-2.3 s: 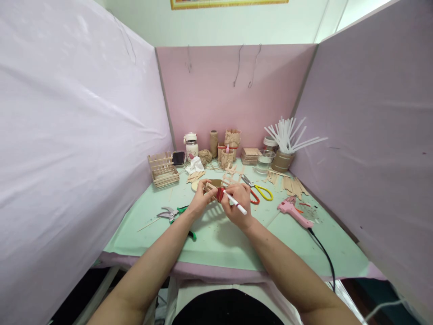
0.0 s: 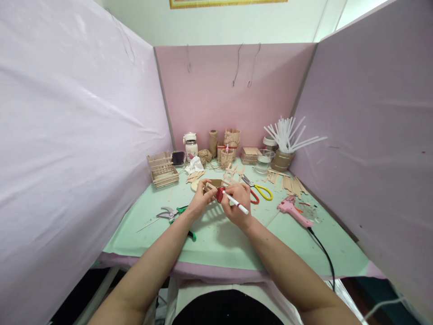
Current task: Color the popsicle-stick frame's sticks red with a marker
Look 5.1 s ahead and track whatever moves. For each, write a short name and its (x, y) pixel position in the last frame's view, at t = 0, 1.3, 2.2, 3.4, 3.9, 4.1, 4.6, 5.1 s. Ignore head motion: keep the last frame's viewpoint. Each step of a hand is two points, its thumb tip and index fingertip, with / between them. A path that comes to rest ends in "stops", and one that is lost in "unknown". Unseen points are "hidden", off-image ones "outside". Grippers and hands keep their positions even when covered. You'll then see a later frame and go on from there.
left hand: (217, 187)/(211, 182) (218, 187)/(211, 183) (218, 188)/(211, 183) (218, 188)/(211, 183) (218, 188)/(211, 183) (218, 188)/(211, 183) (215, 185)/(210, 182) (208, 180)/(209, 183)

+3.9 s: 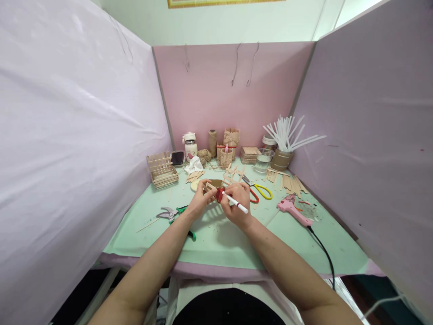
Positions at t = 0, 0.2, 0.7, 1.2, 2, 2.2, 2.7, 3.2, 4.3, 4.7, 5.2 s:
left hand: (217, 188)/(211, 183) (218, 187)/(211, 183) (214, 184)/(209, 182) (208, 180)/(208, 183) (215, 183)/(210, 183) stops

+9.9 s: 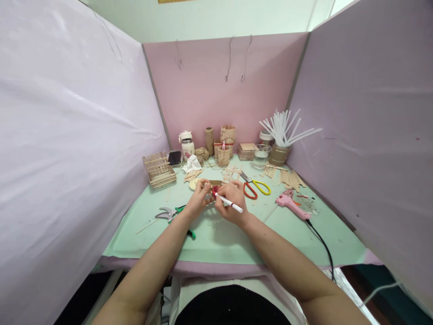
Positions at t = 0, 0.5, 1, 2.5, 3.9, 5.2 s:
wooden popsicle-stick frame: (219, 187) (219, 187) (219, 187) (216, 188) (217, 188) (207, 177)
white marker with red tip: (229, 202) (229, 203) (229, 203) (231, 200) (231, 201) (239, 183)
left hand: (211, 182)/(209, 183) (212, 182)/(209, 183) (212, 182)/(209, 183) (214, 183)/(209, 184) (214, 182)/(209, 184) (192, 180)/(206, 171)
right hand: (218, 195)/(218, 198) (217, 196)/(218, 200) (218, 196)/(219, 200) (221, 190)/(221, 194) (220, 193)/(220, 197) (230, 175)/(232, 176)

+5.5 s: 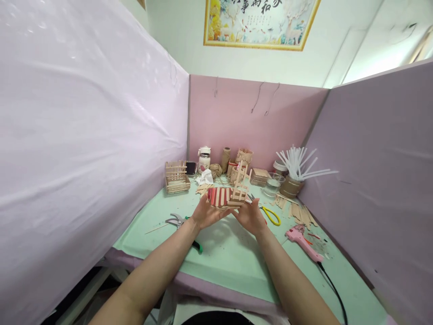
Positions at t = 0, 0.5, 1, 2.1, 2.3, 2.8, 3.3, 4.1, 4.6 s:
wooden popsicle-stick frame: (229, 193) (233, 196) (237, 195) (223, 192) (221, 190) (211, 185) (208, 183) (195, 187) (218, 191)
white marker with red tip: hidden hidden hidden (245, 209) (246, 213) (254, 212) (258, 205) (258, 204) (260, 210)
left hand: (210, 192)/(227, 191) (212, 189)/(233, 196) (212, 187)/(232, 195) (231, 205)/(206, 183) (221, 197)/(206, 177) (197, 181)/(214, 182) (192, 180)/(217, 182) (197, 184)/(208, 180) (215, 188)/(208, 179)
right hand: (254, 195)/(233, 194) (245, 203)/(231, 194) (243, 199)/(236, 193) (234, 204)/(241, 197) (235, 205)/(241, 199) (250, 202)/(244, 195) (249, 198)/(244, 199) (249, 199)/(243, 203) (251, 203)/(246, 202)

